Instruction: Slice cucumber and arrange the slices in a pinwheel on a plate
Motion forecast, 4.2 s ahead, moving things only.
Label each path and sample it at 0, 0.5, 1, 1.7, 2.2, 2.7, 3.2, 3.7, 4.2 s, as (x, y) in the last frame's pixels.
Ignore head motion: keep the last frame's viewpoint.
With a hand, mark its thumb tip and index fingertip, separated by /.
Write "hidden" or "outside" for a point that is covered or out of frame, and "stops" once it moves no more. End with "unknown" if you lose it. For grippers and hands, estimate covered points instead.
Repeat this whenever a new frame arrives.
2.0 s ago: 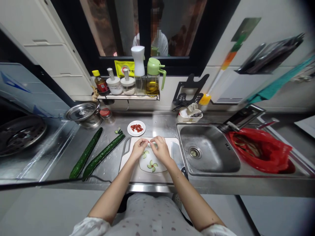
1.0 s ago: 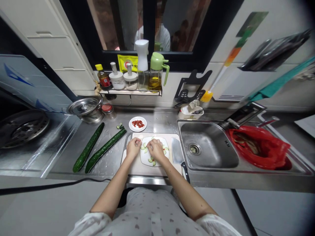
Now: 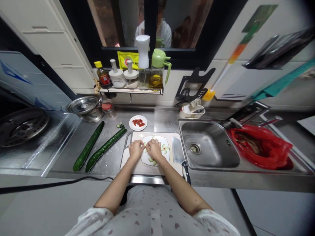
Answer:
left hand: (144, 146)/(143, 145) (145, 146)/(143, 145) (143, 145)/(142, 145) (145, 146)/(143, 145) (142, 144)/(141, 143) (140, 149)/(139, 147) (140, 153)/(139, 149) (142, 156)/(141, 154) unknown
right hand: (147, 145)/(147, 147) (148, 145)/(148, 146) (149, 145)/(149, 146) (148, 145)/(148, 146) (153, 143)/(153, 144) (170, 151)/(168, 151) (170, 158)/(170, 154) (168, 158)/(168, 155) (168, 156)/(170, 154)

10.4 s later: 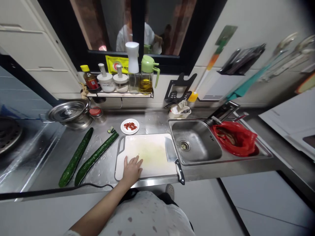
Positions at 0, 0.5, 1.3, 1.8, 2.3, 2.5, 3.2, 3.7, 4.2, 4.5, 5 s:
empty white square plate: hidden hidden (217, 168) (170, 144) (157, 131) (154, 129) (152, 126) stops
left hand: (141, 167)/(143, 160) (140, 168)/(143, 160) (143, 165)/(144, 160) (156, 148)/(154, 147) (148, 138)/(146, 135) (146, 136)/(145, 133) (143, 134)/(144, 133) (143, 133)/(143, 131) stops

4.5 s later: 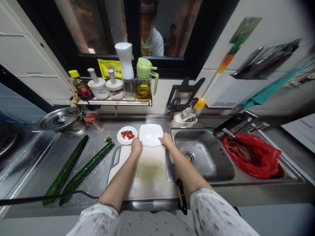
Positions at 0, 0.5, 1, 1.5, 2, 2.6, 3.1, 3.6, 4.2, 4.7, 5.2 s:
long cucumber with a cut end: (87, 170) (87, 170) (86, 170) (85, 167) (98, 174) (111, 179) (112, 180) (112, 177) stops
black-handled cleaver: (175, 174) (175, 174) (175, 174) (174, 174) (173, 173) (173, 173) (173, 174) (168, 171) (160, 169) (159, 168) (158, 166)
left hand: (141, 142)/(140, 139) (141, 143)/(139, 140) (105, 154)/(103, 148) (99, 158)/(97, 149) (112, 170)/(114, 157) (124, 178)/(128, 165) (124, 179)/(129, 166) (124, 176)/(129, 164) stops
right hand: (159, 138)/(164, 135) (163, 139)/(165, 136) (176, 168)/(179, 170) (174, 177)/(180, 177) (174, 178)/(179, 178) (173, 178)/(178, 178) (173, 177)/(179, 178) (170, 174)/(171, 173) (161, 172)/(161, 171) stops

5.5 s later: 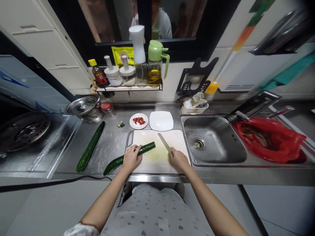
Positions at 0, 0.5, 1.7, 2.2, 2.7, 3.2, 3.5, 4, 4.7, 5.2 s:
black-handled cleaver: (169, 149) (169, 150) (160, 149) (160, 150) (159, 150) (161, 155) (160, 154) (159, 151) (157, 148) (157, 148)
left hand: (141, 154)/(142, 145) (151, 152)/(151, 145) (149, 149)/(154, 143) stops
right hand: (171, 152)/(171, 153) (171, 152)/(170, 152) (161, 152)/(161, 151) (161, 153)/(160, 151) (161, 154)/(160, 153) (164, 160)/(162, 158) (163, 158)/(161, 157) (161, 155)/(159, 153) (159, 154)/(158, 152) (159, 154)/(157, 151)

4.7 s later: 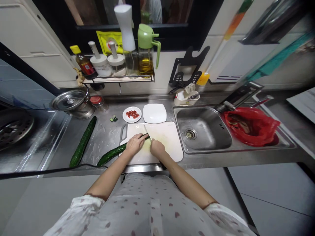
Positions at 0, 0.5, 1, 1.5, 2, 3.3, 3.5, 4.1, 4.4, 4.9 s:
black-handled cleaver: (151, 140) (151, 139) (151, 141) (151, 141) (152, 144) (152, 143) (151, 140) (154, 145) stops
left hand: (144, 140)/(148, 135) (144, 140)/(148, 135) (144, 140)/(148, 135) (144, 140)/(148, 135) (144, 140)/(148, 134) (144, 140)/(148, 135) (144, 140)/(148, 135) (144, 141)/(147, 135) (142, 139)/(143, 132) (139, 140)/(140, 138)
right hand: (153, 145)/(152, 143) (153, 145)/(151, 142) (154, 147)/(152, 144) (153, 146)/(152, 144) (155, 149)/(153, 148) (153, 147)/(152, 145) (152, 144)/(150, 141) (155, 148)/(154, 146) (162, 148)/(159, 145) (160, 151)/(159, 141)

